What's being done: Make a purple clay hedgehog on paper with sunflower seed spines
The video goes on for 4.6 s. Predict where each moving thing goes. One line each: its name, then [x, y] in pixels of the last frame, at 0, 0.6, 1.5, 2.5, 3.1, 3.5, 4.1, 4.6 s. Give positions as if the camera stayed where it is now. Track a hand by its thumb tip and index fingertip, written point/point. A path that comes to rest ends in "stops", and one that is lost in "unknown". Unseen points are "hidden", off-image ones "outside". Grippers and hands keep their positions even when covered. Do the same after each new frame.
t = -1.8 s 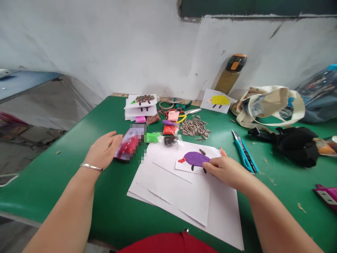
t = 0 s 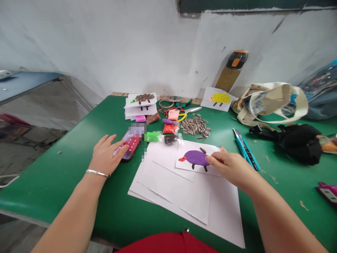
left hand: [125, 147]/[125, 143] [134, 151]/[132, 144] [115, 141]/[121, 141] [198, 173]/[198, 158] [197, 174]/[196, 160] [195, 172]/[194, 158] stops
right hand: [206, 157]/[221, 168] [207, 157]/[219, 169] [207, 156]/[222, 169] [209, 162]/[217, 170] [208, 161]/[215, 170] [203, 162]/[208, 169] [205, 164]/[204, 170] [206, 166]/[210, 177]

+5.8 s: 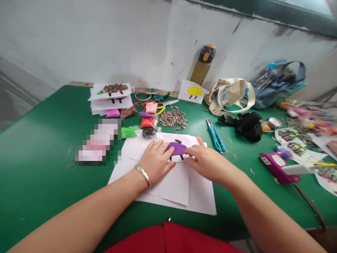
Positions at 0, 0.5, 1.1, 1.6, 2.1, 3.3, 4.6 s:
right hand: [190, 157]/[186, 160] [182, 168]/[180, 156] [184, 169]/[181, 158] [185, 168]/[181, 159] [186, 168]/[181, 158] [180, 166]/[178, 154] [184, 166]/[180, 156]

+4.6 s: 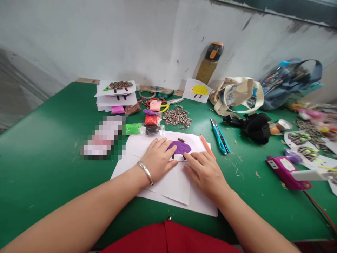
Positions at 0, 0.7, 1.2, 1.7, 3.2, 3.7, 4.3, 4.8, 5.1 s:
left hand: [177, 161]/[176, 148] [177, 161]/[177, 148] [172, 156]/[177, 149] stops
right hand: [187, 165]/[183, 155] [187, 167]/[184, 159] [189, 166]/[184, 159] [176, 169]/[175, 155] [173, 167]/[172, 155] [192, 163]/[188, 156] [183, 168]/[179, 156] [172, 164]/[171, 157] [187, 163]/[184, 155]

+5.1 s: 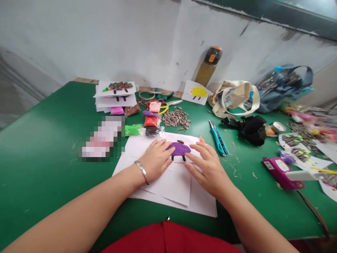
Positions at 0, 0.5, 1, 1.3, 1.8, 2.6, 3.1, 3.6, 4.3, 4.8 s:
right hand: [187, 164]/[184, 156] [188, 169]/[184, 160] [186, 167]/[183, 156] [186, 166]/[184, 156] [186, 168]/[183, 158] [183, 168]/[182, 157] stops

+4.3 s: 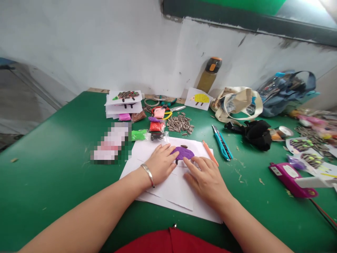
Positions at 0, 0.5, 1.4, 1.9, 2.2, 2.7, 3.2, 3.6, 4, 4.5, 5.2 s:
right hand: [187, 172]/[184, 160] [186, 172]/[185, 157] [190, 169]/[188, 159] [190, 169]/[188, 159] [190, 170]/[188, 160] [191, 170]/[189, 163] [191, 171]/[188, 164] [189, 170]/[187, 160] [184, 172]/[182, 160] [179, 174]/[177, 162] [178, 175]/[177, 163]

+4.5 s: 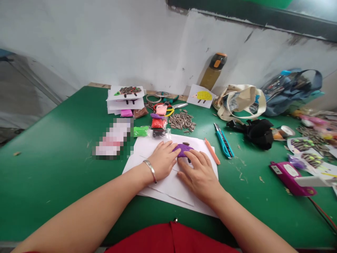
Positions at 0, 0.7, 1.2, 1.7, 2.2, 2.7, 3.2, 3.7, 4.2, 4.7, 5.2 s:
sunflower seed: [186, 143] [186, 143] [186, 143] [186, 143] [186, 143] [186, 143] [195, 141] [193, 158] [191, 158] stops
left hand: [176, 159]/[181, 151] [176, 159]/[181, 151] [175, 158]/[181, 151] [175, 159]/[181, 151] [176, 159]/[181, 150] [176, 158]/[181, 150] [176, 158]/[181, 151] [180, 165]/[183, 151] [182, 170]/[184, 153] stops
right hand: [180, 171]/[178, 159] [179, 171]/[178, 160] [183, 171]/[180, 160] [192, 166]/[189, 161] [191, 167]/[187, 158] [193, 144]/[188, 146] [197, 143]/[194, 145] [197, 161]/[194, 163] [195, 161]/[192, 164] [193, 161]/[191, 163] [195, 159]/[190, 160]

